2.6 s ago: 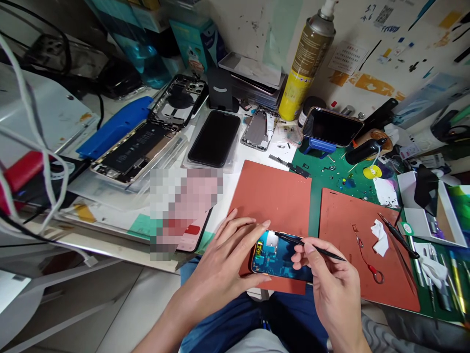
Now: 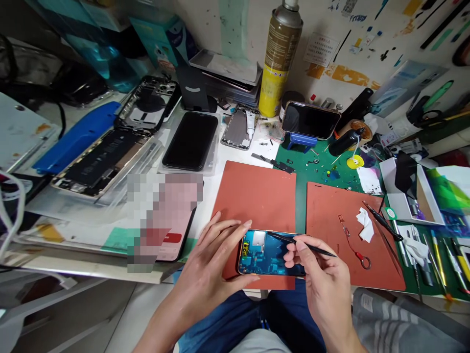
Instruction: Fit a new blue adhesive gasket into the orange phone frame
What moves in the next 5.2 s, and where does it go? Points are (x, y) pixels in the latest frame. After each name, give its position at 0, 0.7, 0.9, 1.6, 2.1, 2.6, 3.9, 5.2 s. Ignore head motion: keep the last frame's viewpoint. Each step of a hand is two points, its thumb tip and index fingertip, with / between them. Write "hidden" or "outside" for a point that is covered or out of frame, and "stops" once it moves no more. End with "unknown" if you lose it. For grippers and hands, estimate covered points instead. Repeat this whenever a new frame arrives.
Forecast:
black spudger: (303, 244) (309, 245) (295, 244) (322, 248) (319, 248) (331, 249) (342, 251) (326, 249)
right hand: (303, 244)/(296, 240) (304, 243)/(297, 240) (296, 244)/(289, 240) (317, 245)/(309, 243) (320, 246)/(312, 244) (330, 247)/(321, 245) (339, 248)/(332, 247) (325, 247)/(317, 246)

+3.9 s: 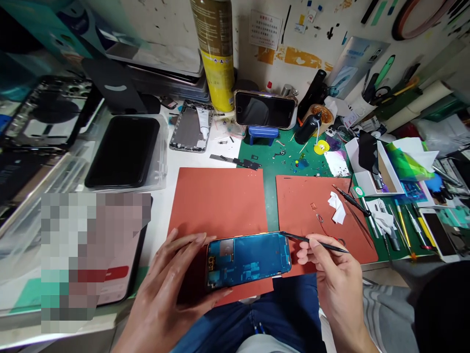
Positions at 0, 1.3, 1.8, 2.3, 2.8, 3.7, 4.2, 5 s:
orange phone frame with blue adhesive film: (249, 260) (246, 260) (242, 263) stops
black spudger: (314, 242) (299, 244) (283, 246) (266, 246) (253, 246) (249, 254) (252, 250) (269, 247)
left hand: (220, 277)/(208, 238) (222, 278)/(206, 238) (221, 278)/(206, 239) (225, 283)/(209, 239) (226, 287)/(210, 239) (226, 287)/(209, 240) (225, 287)/(207, 239) (221, 280)/(204, 239)
right hand: (310, 240)/(306, 239) (296, 243)/(291, 241) (281, 244)/(277, 242) (261, 245)/(260, 242) (246, 247)/(246, 243) (236, 254)/(238, 251) (244, 250)/(244, 245) (264, 246)/(263, 243)

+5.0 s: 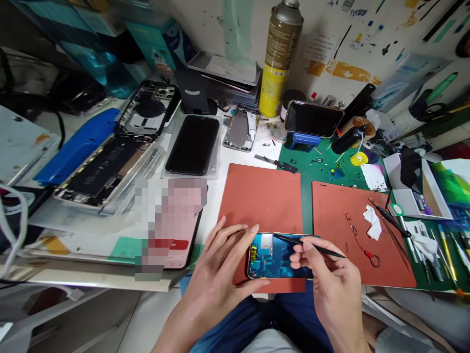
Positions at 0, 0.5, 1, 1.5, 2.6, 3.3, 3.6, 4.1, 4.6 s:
black spudger: (308, 246) (341, 250) (358, 259) (350, 277) (348, 323) (331, 282) (330, 281) (328, 276) (325, 275)
left hand: (261, 268)/(257, 227) (260, 264)/(258, 227) (260, 265)/(258, 228) (259, 263)/(260, 230) (261, 278)/(260, 248) (266, 276)/(287, 257) (265, 277)/(289, 258) (269, 279)/(289, 258) (269, 280)/(287, 257)
right hand: (307, 244)/(300, 242) (340, 248)/(332, 246) (354, 254)/(344, 252) (342, 274)/(341, 265) (335, 313)/(345, 311) (325, 286)/(326, 275) (326, 283)/(323, 273) (326, 278)/(321, 268) (322, 275)/(316, 265)

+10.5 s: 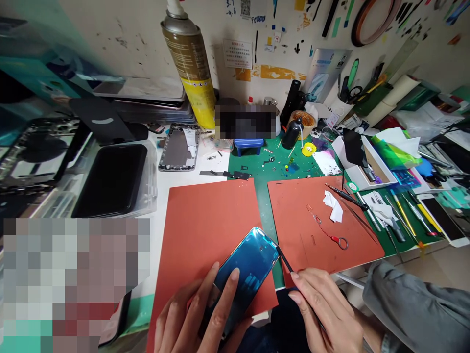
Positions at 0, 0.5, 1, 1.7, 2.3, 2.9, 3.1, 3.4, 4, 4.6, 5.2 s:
orange phone frame with blue adhesive film: hidden (241, 281) (249, 298) (245, 279) (240, 275) (233, 276) (232, 276) (230, 276) (228, 277) stops
black spudger: (298, 283) (309, 327) (295, 340) (271, 235) (252, 223) (236, 279) (228, 277) (223, 274) (224, 258) (229, 249) (239, 248)
right hand: (303, 292)/(290, 284) (311, 320)/(305, 326) (272, 322)/(267, 331) (248, 272)/(259, 260) (232, 240)/(251, 246) (222, 283)/(227, 286) (212, 282)/(220, 289) (205, 280)/(215, 284) (201, 266)/(215, 273) (207, 254)/(219, 259) (220, 251)/(230, 249)

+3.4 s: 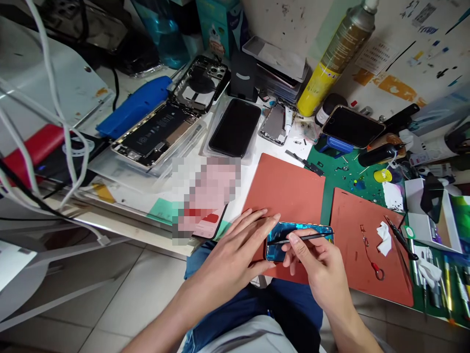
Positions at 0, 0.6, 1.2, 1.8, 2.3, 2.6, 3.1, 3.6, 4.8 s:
black spudger: (300, 238) (302, 228) (305, 223) (310, 226) (308, 227) (319, 229) (316, 229) (320, 229) (336, 233)
right hand: (291, 235)/(285, 241) (289, 224)/(283, 233) (293, 217)/(286, 225) (300, 221)/(295, 222) (297, 221)/(292, 221) (310, 223)/(304, 226) (305, 223)/(300, 225) (310, 223)/(305, 225) (329, 225)/(320, 228)

